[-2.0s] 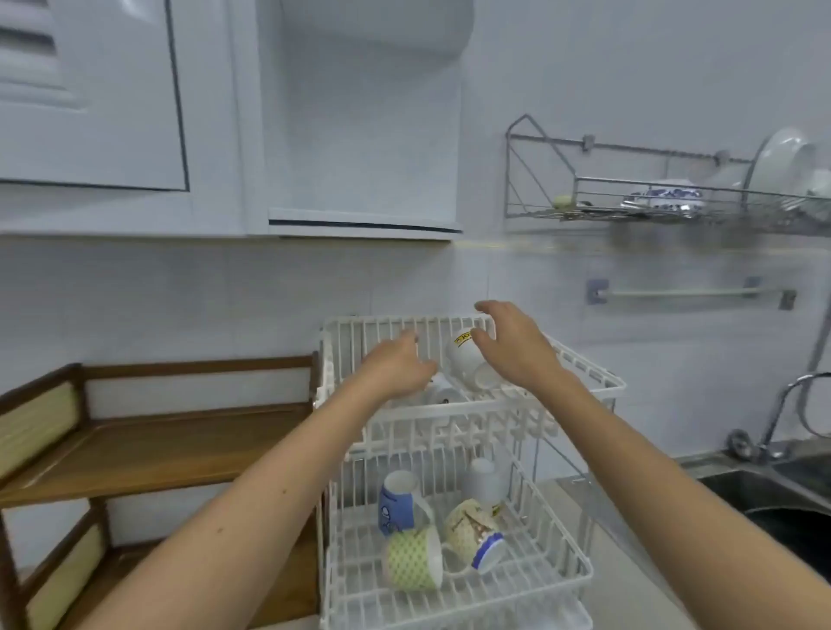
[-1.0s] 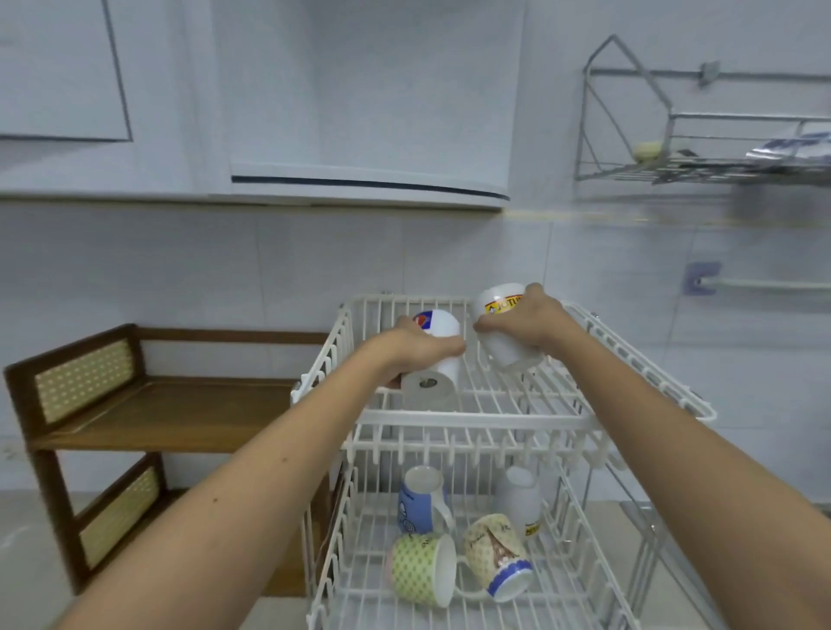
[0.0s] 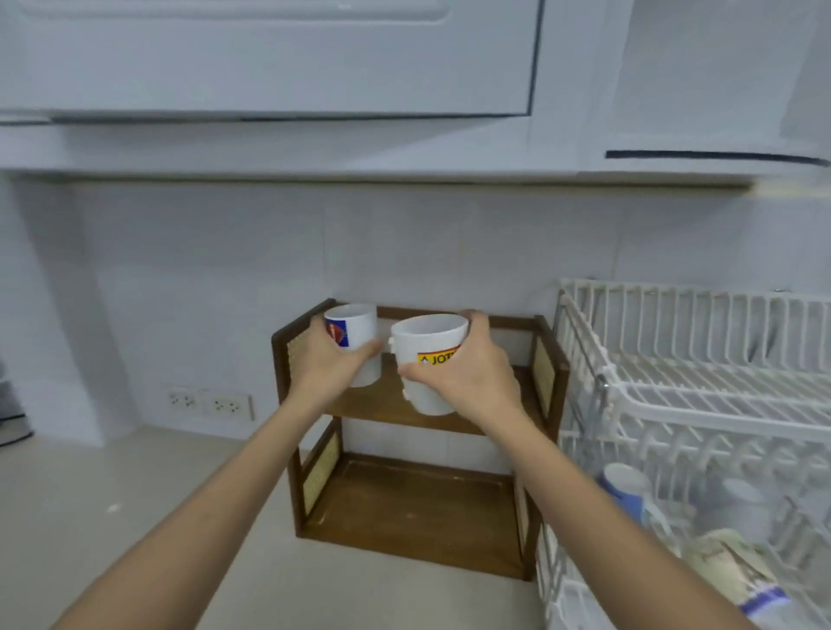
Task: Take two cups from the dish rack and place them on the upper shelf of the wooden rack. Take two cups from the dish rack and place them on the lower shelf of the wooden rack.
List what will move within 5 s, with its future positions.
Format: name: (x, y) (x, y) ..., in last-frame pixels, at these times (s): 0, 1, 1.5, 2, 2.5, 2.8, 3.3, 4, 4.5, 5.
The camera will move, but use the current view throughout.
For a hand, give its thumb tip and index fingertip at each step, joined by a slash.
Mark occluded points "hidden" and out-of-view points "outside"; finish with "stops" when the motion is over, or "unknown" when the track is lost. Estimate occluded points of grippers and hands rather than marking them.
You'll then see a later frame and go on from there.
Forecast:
white Jotun mug without handle: (431, 361) (415, 355) stops
green patterned mug: (656, 570) (656, 570) (656, 570) (656, 570) (656, 570) (656, 570) (656, 570) (652, 563) outside (331, 559)
cream Eiffel Tower mug: (738, 575) (738, 575) (738, 575) (738, 575) (738, 575) (738, 575) (738, 575) (721, 562) outside outside
left hand: (381, 339)/(340, 314) (371, 370)/(344, 336) (368, 374)/(342, 337) (370, 374)/(342, 338) (360, 369)/(332, 336) (434, 517)/(431, 474) (676, 624)/(674, 564) (665, 615)/(639, 525) outside/(596, 598) (369, 583)/(309, 533)
right hand: (395, 368)/(452, 318) (388, 379)/(434, 335) (391, 378)/(430, 348) (391, 379)/(429, 349) (399, 378)/(439, 348) (482, 514)/(485, 480) (739, 611)/(759, 580) (706, 576)/(742, 553) outside/(755, 572) outside/(444, 583)

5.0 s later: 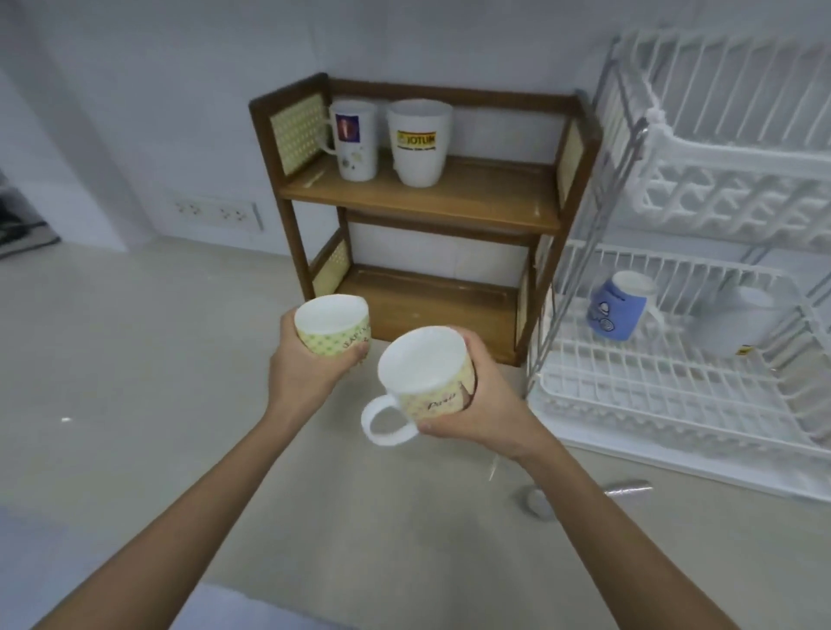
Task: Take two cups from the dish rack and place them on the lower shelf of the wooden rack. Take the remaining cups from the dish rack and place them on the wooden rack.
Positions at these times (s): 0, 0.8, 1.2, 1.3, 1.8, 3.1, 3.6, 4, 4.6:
green patterned mug: (332, 326) (357, 286) stops
cream Eiffel Tower mug: (427, 375) (430, 298) (428, 296) (430, 294) (424, 294) stops
blue cartoon face mug: (622, 305) (622, 305) (622, 305) (622, 305) (622, 305) (622, 305) (620, 308) (702, 357) (456, 335)
white Jotun mug with handle: (734, 322) (734, 322) (734, 322) (734, 322) (734, 322) hidden hidden (743, 350) (635, 361)
left hand: (367, 344)/(312, 306) (377, 299)/(334, 276) (379, 292)/(338, 270) (379, 293)/(339, 270) (362, 311)/(338, 282) (633, 321)/(677, 313) (609, 305)/(668, 312) (697, 398)/(699, 320) (482, 379)/(397, 303)
right hand: (419, 432)/(432, 339) (398, 302)/(444, 279) (399, 307)/(442, 278) (401, 305)/(444, 277) (408, 318)/(447, 284) (730, 334)/(707, 300) (747, 335)/(702, 298) (735, 383)/(795, 335) (571, 404)/(673, 344)

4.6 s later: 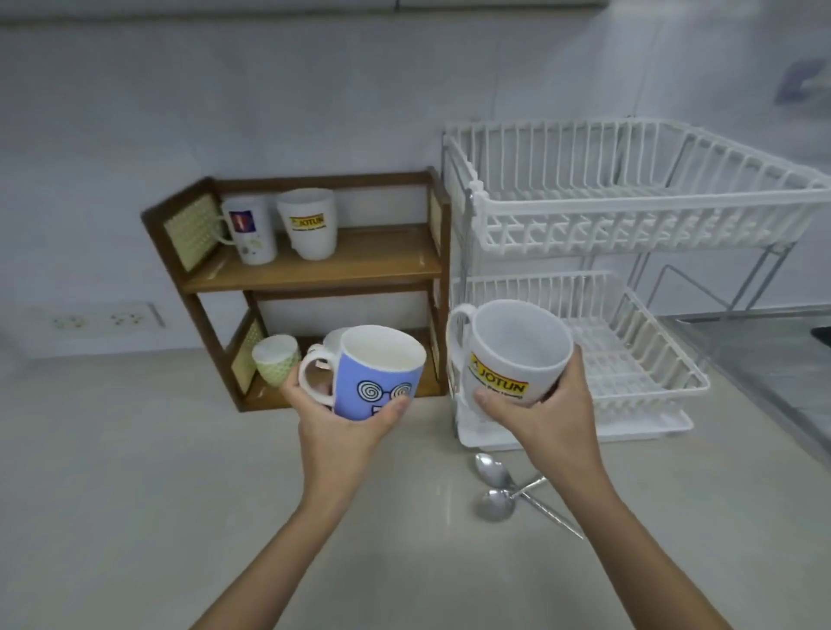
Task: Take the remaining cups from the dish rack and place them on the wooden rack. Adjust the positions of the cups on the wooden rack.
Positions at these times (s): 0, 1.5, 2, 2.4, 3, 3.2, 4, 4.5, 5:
white mug with red and blue logo: (251, 230) (251, 230) (251, 230) (251, 230) (251, 230) (251, 230) (251, 230) (251, 230) (268, 236)
blue cartoon face mug: (378, 373) (331, 357) (386, 359) (396, 350) stops
white Jotun mug with handle: (515, 357) (391, 229) stops
left hand: (406, 402)/(320, 359) (350, 369)/(303, 353) (410, 369)/(359, 356) (418, 360)/(368, 358) (404, 368)/(389, 376) (400, 363)/(390, 373) (335, 488)/(323, 454) (228, 288)/(236, 270) (254, 210)/(253, 201)
right hand: (473, 399)/(527, 335) (386, 307)/(403, 278) (392, 480)/(409, 444) (387, 463)/(416, 422) (386, 464)/(414, 424) (386, 464)/(414, 422) (382, 459)/(402, 425) (287, 261)/(294, 242) (287, 218)/(299, 169)

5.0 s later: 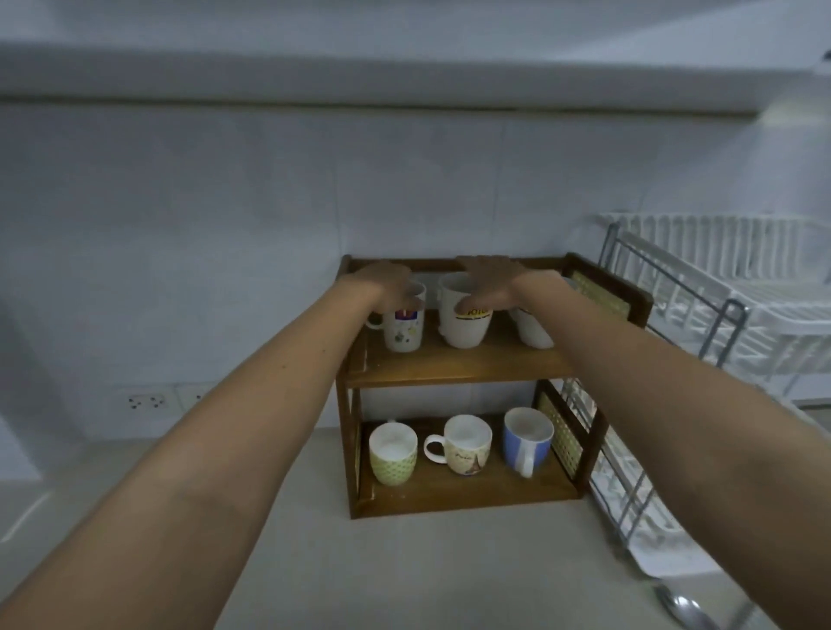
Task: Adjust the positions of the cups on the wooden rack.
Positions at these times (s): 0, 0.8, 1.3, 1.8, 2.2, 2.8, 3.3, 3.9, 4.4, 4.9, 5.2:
white mug with red and blue logo: (404, 318) (396, 316) (382, 313) stops
white Jotun mug without handle: (465, 312) (462, 311) (462, 311) (462, 311) (462, 311) (461, 313) (461, 335) stops
left hand: (424, 298)/(408, 285) (417, 304)/(402, 271) (499, 456)/(486, 416) outside/(462, 595) outside/(463, 597) outside/(463, 592) (471, 610)/(442, 562) (423, 456)/(393, 415) (422, 442)/(388, 416) (384, 471)/(419, 426) (415, 466)/(404, 415)
right hand: (453, 306)/(457, 254) (456, 293)/(464, 255) (520, 295)/(550, 287) (540, 300)/(538, 273) (517, 309)/(526, 276) (444, 304)/(451, 275) (474, 346)/(476, 322) (457, 461)/(457, 413) (456, 456)/(458, 412) (465, 459)/(465, 415) (465, 457)/(465, 413)

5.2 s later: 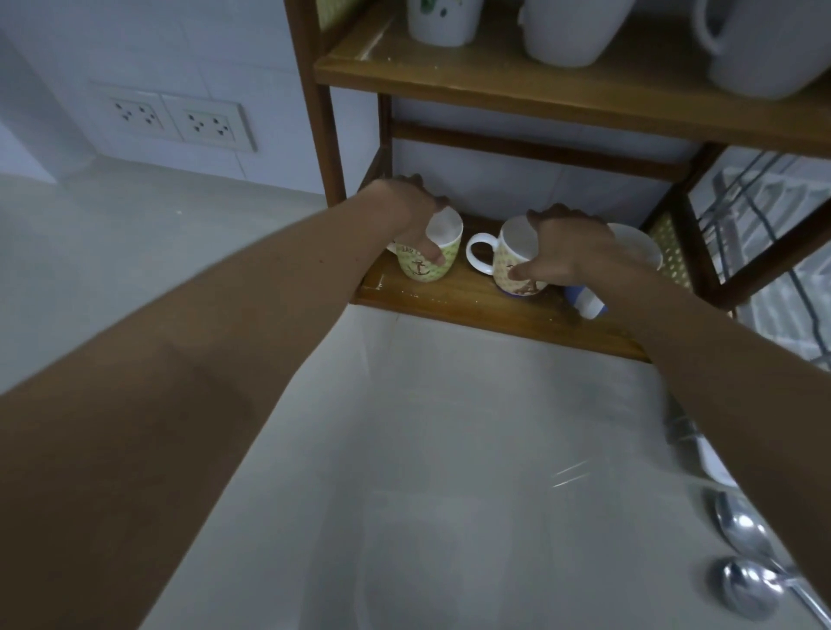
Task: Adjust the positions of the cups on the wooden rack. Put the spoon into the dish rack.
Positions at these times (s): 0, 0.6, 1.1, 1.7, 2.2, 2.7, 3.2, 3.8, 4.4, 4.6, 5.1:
cream Eiffel Tower mug: (522, 256) (525, 258) (539, 259) (539, 259) (539, 259) (518, 253) stops
blue cartoon face mug: (614, 269) (614, 269) (608, 274) (627, 283) (618, 277) (624, 266) (621, 275) (614, 272) (621, 273) stops
round metal soup spoon: (757, 585) (757, 585) (757, 585) (757, 585) (757, 585) (757, 585) (757, 585) (757, 585) (757, 585) (757, 585) (782, 569)
left hand: (438, 264)/(443, 198) (426, 265)/(445, 193) (528, 277)/(538, 215) (521, 312)/(545, 246) (511, 295)/(516, 218) (439, 282)/(456, 214) (486, 361)/(468, 299) (509, 447)/(483, 382) (568, 501)/(551, 452) outside/(712, 591) outside
right hand: (509, 272)/(530, 216) (508, 264)/(526, 208) (613, 291)/(582, 223) (591, 277)/(617, 228) (579, 261)/(625, 216) (498, 257)/(528, 215) (578, 278)/(588, 216) (601, 282)/(602, 218) (742, 538)/(720, 487) outside outside/(819, 536)

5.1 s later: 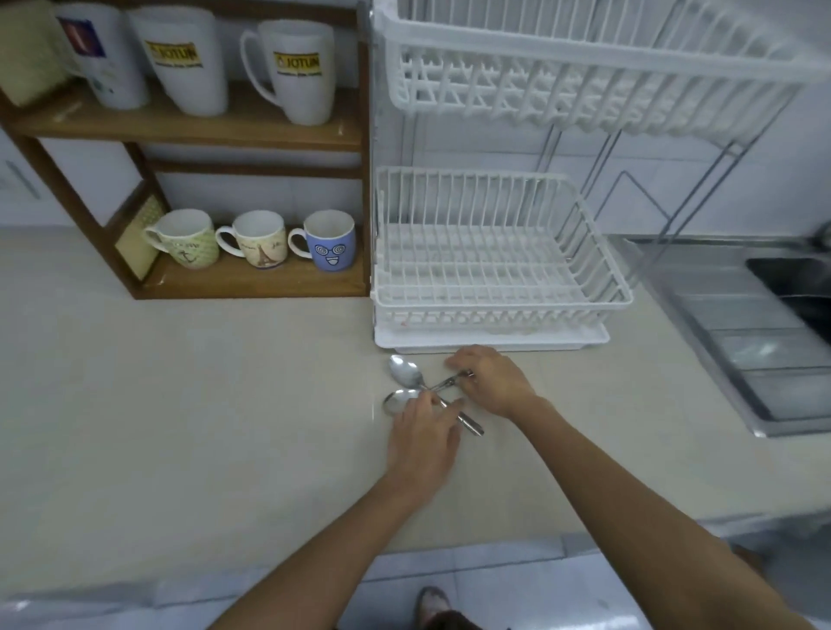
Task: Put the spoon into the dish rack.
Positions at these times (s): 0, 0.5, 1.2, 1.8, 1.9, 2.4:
oval metal spoon: (434, 394) (400, 397) (381, 393) (395, 287) (413, 267) (434, 274)
round metal soup spoon: (431, 390) (403, 395) (393, 384) (439, 248) (470, 236) (463, 261)
left hand: (453, 423)/(460, 399) (426, 438)/(425, 445) (396, 421)/(393, 416) (433, 298)/(428, 300) (450, 277)/(443, 279) (456, 277)/(446, 277)
right hand: (459, 379)/(446, 364) (437, 389)/(429, 383) (427, 397)/(429, 390) (456, 274)/(458, 267) (477, 257)/(479, 255) (479, 271)/(473, 272)

